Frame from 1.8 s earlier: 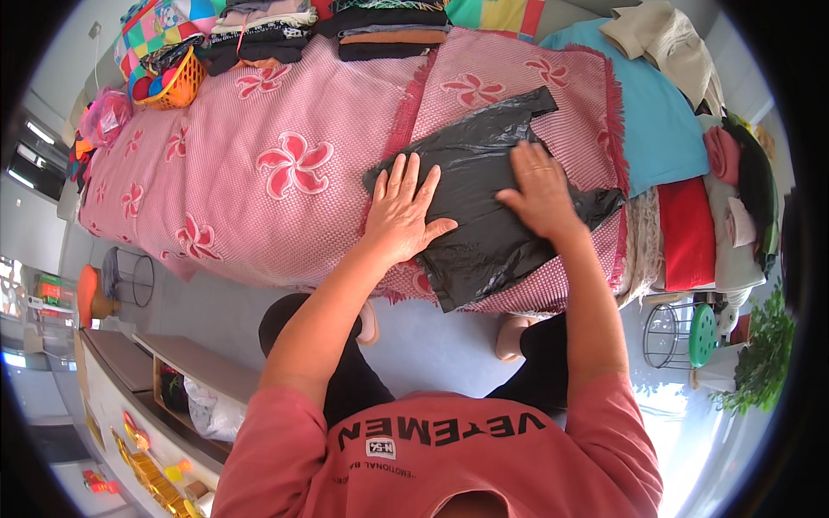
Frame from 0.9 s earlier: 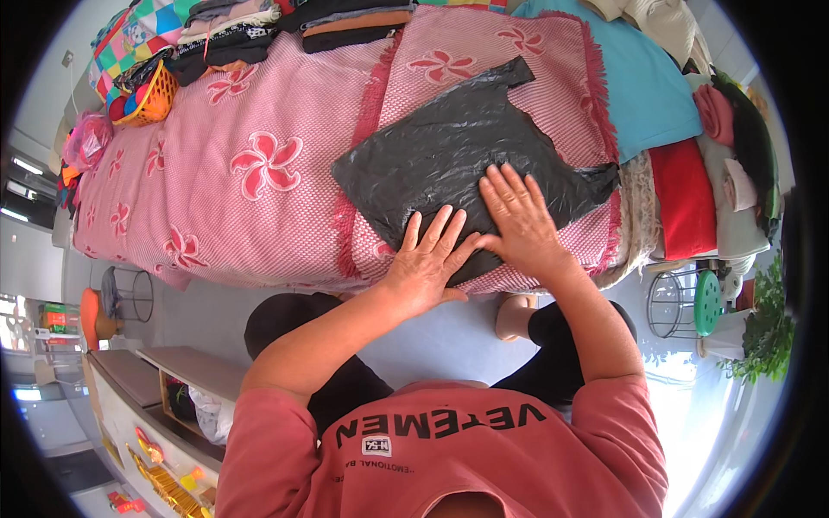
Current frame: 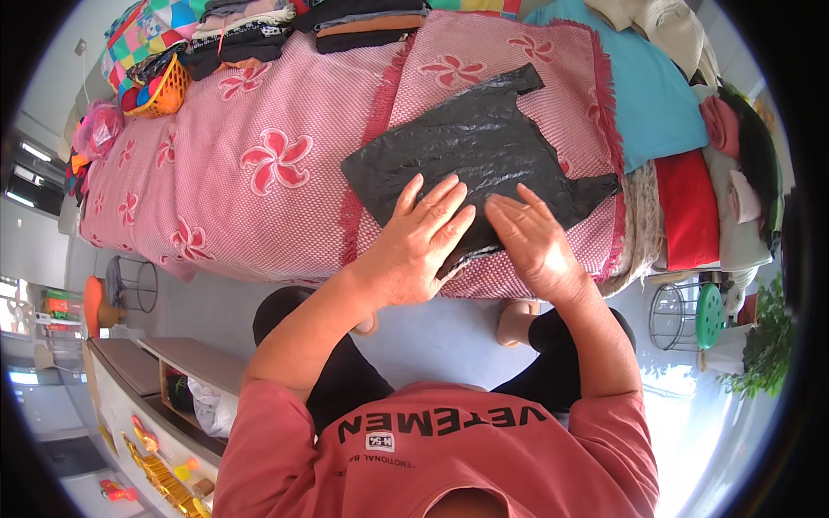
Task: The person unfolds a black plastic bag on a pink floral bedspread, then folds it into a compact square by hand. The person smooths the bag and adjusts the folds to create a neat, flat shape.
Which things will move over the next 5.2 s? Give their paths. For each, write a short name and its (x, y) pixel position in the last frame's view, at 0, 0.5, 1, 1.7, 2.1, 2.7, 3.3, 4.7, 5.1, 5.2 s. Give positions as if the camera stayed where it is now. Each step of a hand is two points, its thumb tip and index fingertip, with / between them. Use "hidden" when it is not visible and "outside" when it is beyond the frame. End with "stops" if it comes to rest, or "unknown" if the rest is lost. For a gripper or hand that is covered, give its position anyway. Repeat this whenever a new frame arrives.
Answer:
black plastic bag: (473, 168) (445, 119) (403, 105) (463, 146) (458, 132) (438, 144) (453, 158) (445, 159) (456, 152) (462, 150)
left hand: (448, 263)/(469, 213) (369, 131)/(374, 131) (322, 134)/(336, 117) (509, 297)/(503, 303) (448, 196)/(422, 134) (353, 145)/(369, 137) (409, 169)/(404, 130) (371, 157)/(342, 157) (382, 134)/(357, 113) (383, 127)/(354, 107)
right hand: (504, 243)/(492, 204) (561, 159)/(599, 130) (481, 165)/(502, 152) (494, 162)/(493, 145) (478, 158)/(487, 117) (512, 151)/(515, 107) (523, 178)/(536, 141) (528, 176)/(547, 161) (547, 173)/(562, 156) (552, 170)/(567, 155)

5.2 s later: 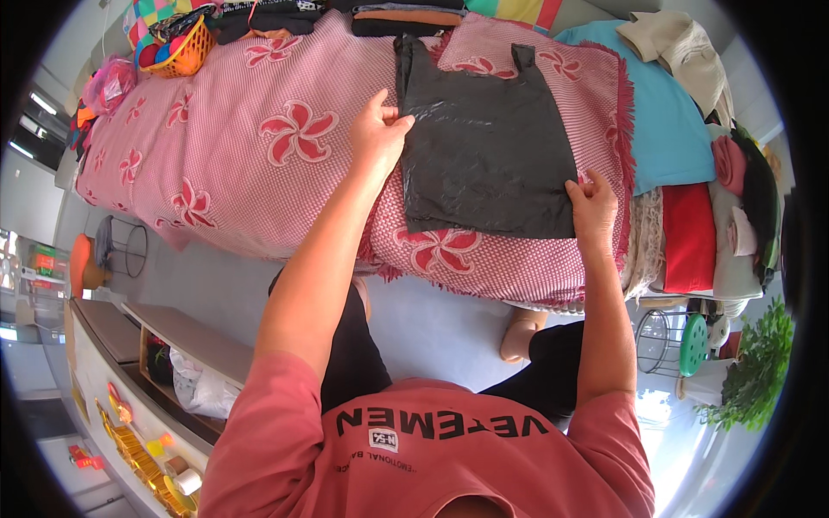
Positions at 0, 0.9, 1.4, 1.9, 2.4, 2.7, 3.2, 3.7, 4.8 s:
black plastic bag: (484, 150) (482, 144) (474, 139) (470, 142) (469, 142) (469, 141) (462, 139) (449, 136) (450, 133)
left hand: (411, 116)/(384, 92) (412, 205)/(406, 204) (403, 195)/(396, 178) (396, 199)/(394, 179) (404, 197)/(406, 165) (406, 199)/(411, 163) (382, 167)/(390, 152) (366, 134)/(378, 131) (383, 142)/(422, 157)
right hand: (567, 183)/(583, 171) (562, 201)/(560, 206) (535, 198)/(545, 161) (523, 169)/(526, 137) (470, 212)/(489, 158) (458, 225)/(472, 197) (512, 187)/(528, 174) (514, 203)/(525, 203) (528, 219)/(534, 208)

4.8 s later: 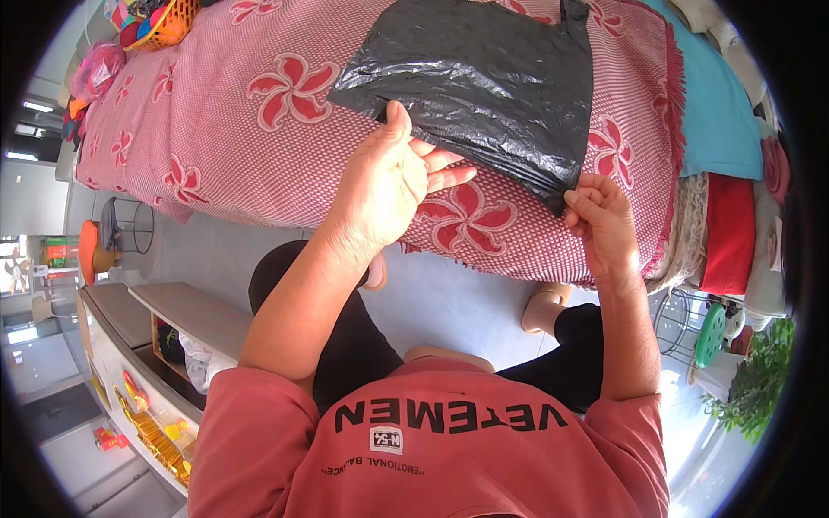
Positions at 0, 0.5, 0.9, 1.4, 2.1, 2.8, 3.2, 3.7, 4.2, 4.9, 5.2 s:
black plastic bag: (479, 85) (477, 87) (480, 88) (487, 88) (491, 60) (540, 55) (542, 54) (499, 90) (503, 92) stops
left hand: (394, 98)/(445, 115) (462, 149)/(464, 164) (456, 152)/(461, 165) (432, 129)/(435, 143) (410, 80)/(454, 99) (387, 63)/(399, 64) (383, 63)/(403, 69) (340, 58)/(397, 95) (420, 123)/(417, 106) (442, 172)/(434, 133) (412, 142)/(398, 108)
right hand: (570, 193)/(575, 179) (575, 190)/(577, 175) (578, 191)/(580, 178) (575, 193)/(577, 181) (575, 166)/(577, 156) (622, 128)/(604, 122) (630, 129)/(605, 120) (587, 205)/(587, 195) (581, 219)/(584, 214) (601, 211)/(599, 202) (604, 215)/(592, 186)

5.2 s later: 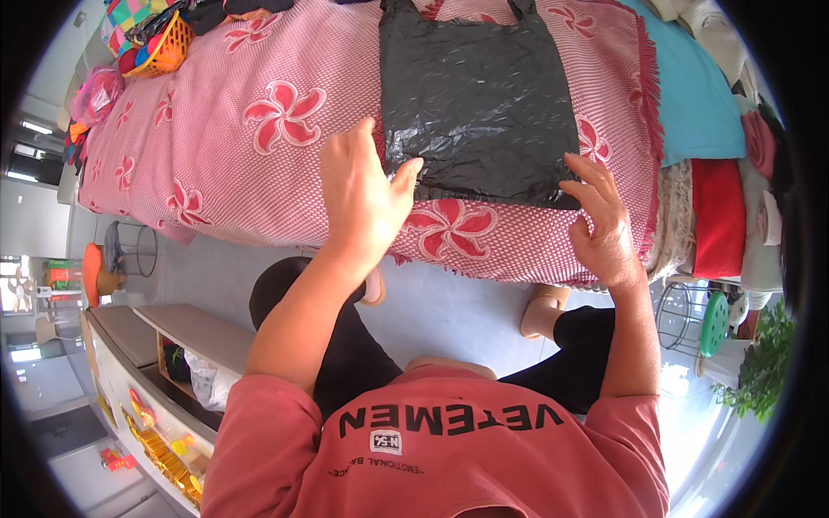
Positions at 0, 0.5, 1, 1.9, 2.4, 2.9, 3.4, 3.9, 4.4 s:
black plastic bag: (477, 109) (479, 109) (481, 107) (480, 99) (475, 106) (478, 109) (490, 136) (487, 154) (487, 151)
left hand: (395, 158)/(379, 127) (472, 236)/(459, 173) (457, 247)/(439, 168) (474, 162)/(467, 115) unknown
right hand: (585, 212)/(569, 185) (455, 257)/(471, 174) (486, 252)/(512, 171) (481, 178)/(497, 122) (518, 165)/(543, 113) (569, 156)/(588, 128) (585, 204)/(598, 160) (552, 180)/(557, 137) (511, 192)/(539, 136)

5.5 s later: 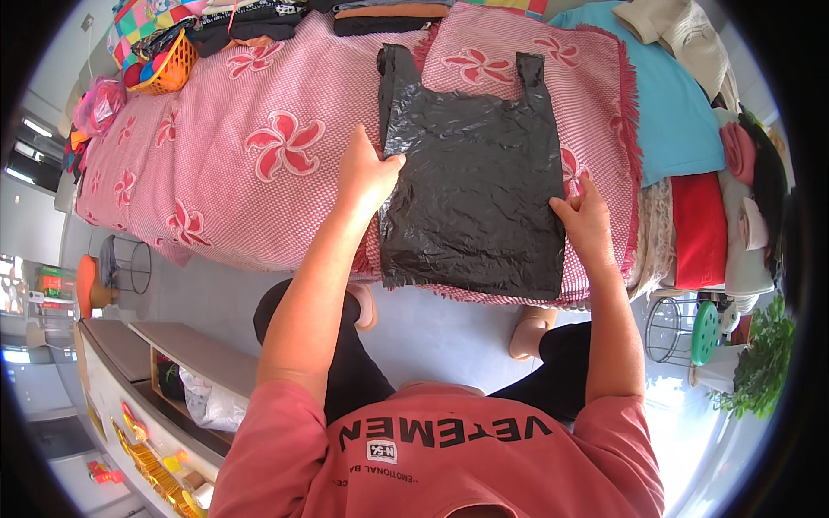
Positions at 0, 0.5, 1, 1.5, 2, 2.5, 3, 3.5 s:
black plastic bag: (471, 186) (479, 222) (474, 221) (472, 222) (475, 218) (477, 219) (480, 219) (475, 226)
left hand: (398, 155)/(356, 129) (392, 206)/(360, 155) (493, 209)/(492, 166) (452, 184)/(420, 137) (413, 162)/(371, 130) (483, 185)/(471, 144) (476, 180)/(458, 133) (504, 221)/(493, 170)
right hand: (552, 202)/(577, 176) (564, 251)/(578, 200) (524, 199)/(532, 157) (497, 209)/(525, 159) (535, 196)/(568, 158) (495, 192)/(509, 147) (518, 154)/(539, 113) (549, 187)/(572, 168)

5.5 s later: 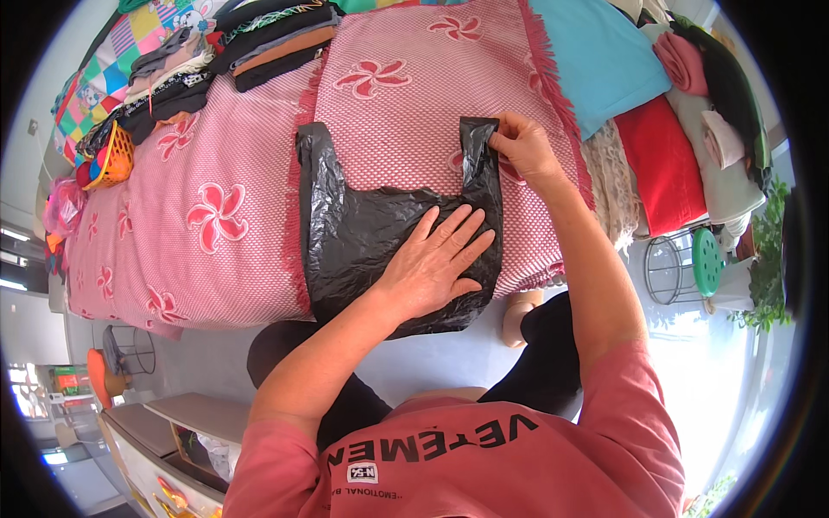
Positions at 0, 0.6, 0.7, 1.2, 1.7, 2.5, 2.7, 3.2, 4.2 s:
left hand: (474, 285)/(489, 233) (475, 285)/(485, 229) (475, 284)/(485, 229) (476, 285)/(494, 239) (478, 285)/(498, 247) (479, 283)/(495, 248) (480, 282)/(498, 243) (481, 283)/(499, 247) (491, 285)/(504, 239)
right hand: (489, 138)/(484, 132) (505, 121)/(501, 114) (515, 109)/(509, 111) (488, 115)/(499, 100) (497, 108)/(512, 93) (452, 200)/(465, 143) (456, 134)/(475, 95) (487, 85)/(499, 63) (419, 126)/(445, 71)

